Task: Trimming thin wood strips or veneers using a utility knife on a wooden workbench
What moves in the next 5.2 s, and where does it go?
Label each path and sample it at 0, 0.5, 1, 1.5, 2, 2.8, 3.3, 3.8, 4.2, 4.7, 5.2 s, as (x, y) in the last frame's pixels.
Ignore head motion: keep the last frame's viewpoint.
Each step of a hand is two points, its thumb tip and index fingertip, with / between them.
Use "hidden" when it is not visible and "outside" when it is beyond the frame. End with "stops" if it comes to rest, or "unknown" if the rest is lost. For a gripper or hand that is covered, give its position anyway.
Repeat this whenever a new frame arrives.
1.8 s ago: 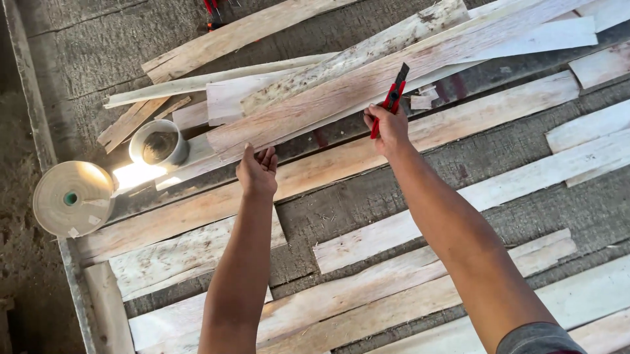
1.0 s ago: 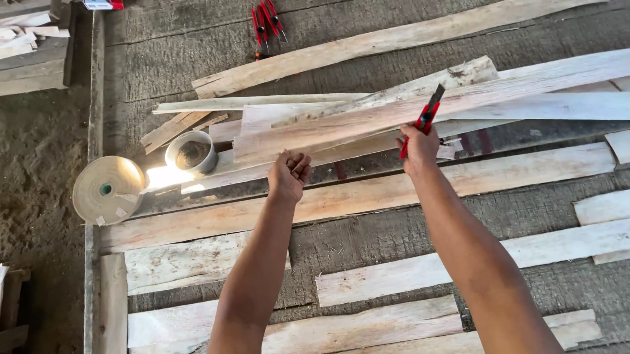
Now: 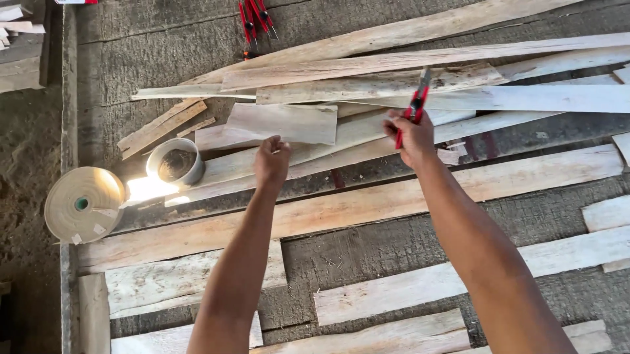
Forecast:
red utility knife: (413, 108) (334, 113) (342, 78) (356, 102) (439, 155) (481, 202) (457, 269) (425, 323) outside outside outside
mottled veneer strip: (379, 85) (382, 84) (378, 60) (375, 79) (375, 79) (375, 79) hidden hidden hidden hidden hidden
short wide veneer piece: (282, 123) (272, 125) (271, 86) (284, 128) (292, 192) (292, 192) (292, 192) (292, 192) hidden hidden hidden
long white veneer strip: hidden (376, 108) (394, 92) (413, 132) (405, 172) (436, 191) (394, 257) (373, 318) outside outside outside
long tapered pale veneer strip: (399, 100) (399, 99) (408, 70) (401, 107) (401, 107) (401, 107) (401, 107) (401, 107) hidden hidden hidden
left hand: (286, 143)/(281, 138) (281, 158)/(268, 139) (279, 138)/(259, 129) (261, 175)/(272, 168) (203, 236)/(235, 220) (257, 215)/(261, 206) (223, 284)/(229, 280) outside outside outside outside
right hand: (393, 121)/(402, 112) (350, 120)/(344, 111) (356, 88)/(357, 76) (353, 120)/(358, 117) (407, 148)/(435, 156) (479, 181)/(482, 196) (440, 250)/(445, 253) (410, 312)/(414, 311) outside outside outside/(327, 353)

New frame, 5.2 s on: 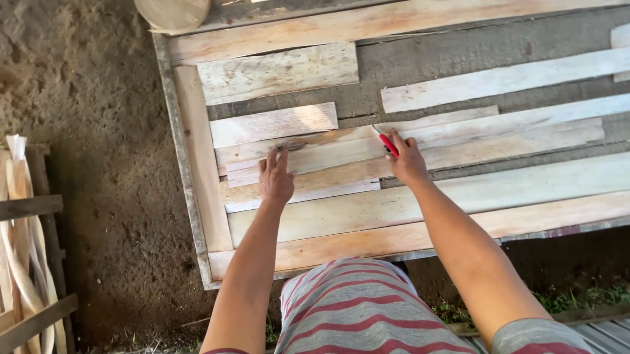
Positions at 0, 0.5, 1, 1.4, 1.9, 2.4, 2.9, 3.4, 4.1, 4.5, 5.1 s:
red utility knife: (387, 143) (385, 141) (399, 134) (410, 119) (418, 95) (404, 124) (401, 183) (397, 169) (397, 162) (428, 101) (440, 77)
long white veneer strip: (433, 136) (430, 137) (431, 135) (426, 122) (423, 98) (422, 129) (439, 184) (444, 187) stops
long tan veneer strip: (423, 159) (423, 159) (423, 159) (423, 159) (423, 159) (423, 159) (423, 159) (417, 160) (415, 152) (433, 95) (442, 74)
left hand: (295, 174)/(285, 151) (294, 176)/(286, 154) (291, 175)/(283, 151) (290, 157)/(281, 133) (288, 134)/(281, 108) (293, 163)/(288, 140) (296, 218)/(292, 193) (296, 202)/(293, 172) (293, 191)/(298, 166) (300, 127)/(309, 104) (317, 101)/(332, 74)
right hand: (388, 156)/(392, 129) (388, 157)/(392, 134) (401, 155)/(403, 128) (414, 139)/(415, 114) (419, 116)/(423, 86) (411, 144)/(409, 118) (407, 202)/(406, 178) (409, 181)/(404, 157) (409, 172)/(403, 146) (439, 116)/(437, 75) (451, 87)/(447, 51)

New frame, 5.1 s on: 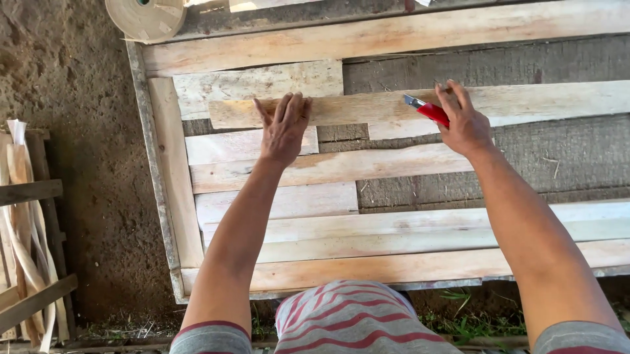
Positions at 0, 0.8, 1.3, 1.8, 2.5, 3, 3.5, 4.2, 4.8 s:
red utility knife: (428, 110) (430, 8) (428, 120) (399, 229) (409, 210) (411, 204) (415, 196) (426, 119) (428, 112)
long white veneer strip: (428, 220) (428, 220) (428, 220) (427, 220) (454, 196) (447, 194) (430, 192) (431, 119) (424, 113)
long tan veneer strip: (433, 104) outside (413, 23) stops
left hand: (296, 124)/(311, 99) (301, 41)/(310, 8) (331, 160)/(329, 131) (323, 243)/(324, 217) (326, 229)/(322, 206) (320, 227)/(320, 201) (320, 217)/(322, 193) (299, 166)/(292, 140) (298, 163)/(290, 139)
right hand: (439, 122)/(436, 84) (448, 29)/outside (433, 131)/(431, 116) (403, 242)/(401, 211) (422, 217)/(413, 193) (424, 216)/(414, 193) (423, 207)/(416, 181) (435, 133)/(433, 104) (434, 127)/(435, 100)

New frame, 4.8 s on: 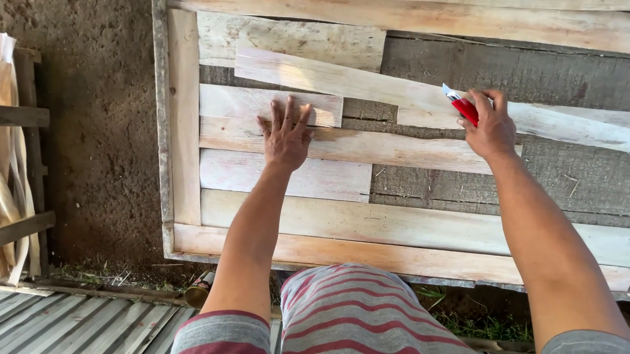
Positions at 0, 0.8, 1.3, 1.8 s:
red utility knife: (461, 104) (481, 66) (438, 123) (437, 117)
long white veneer strip: (458, 104) (474, 64) stops
right hand: (462, 122)/(471, 92) (479, 90)/(491, 60) (440, 136)/(440, 105) (455, 136)/(447, 103)

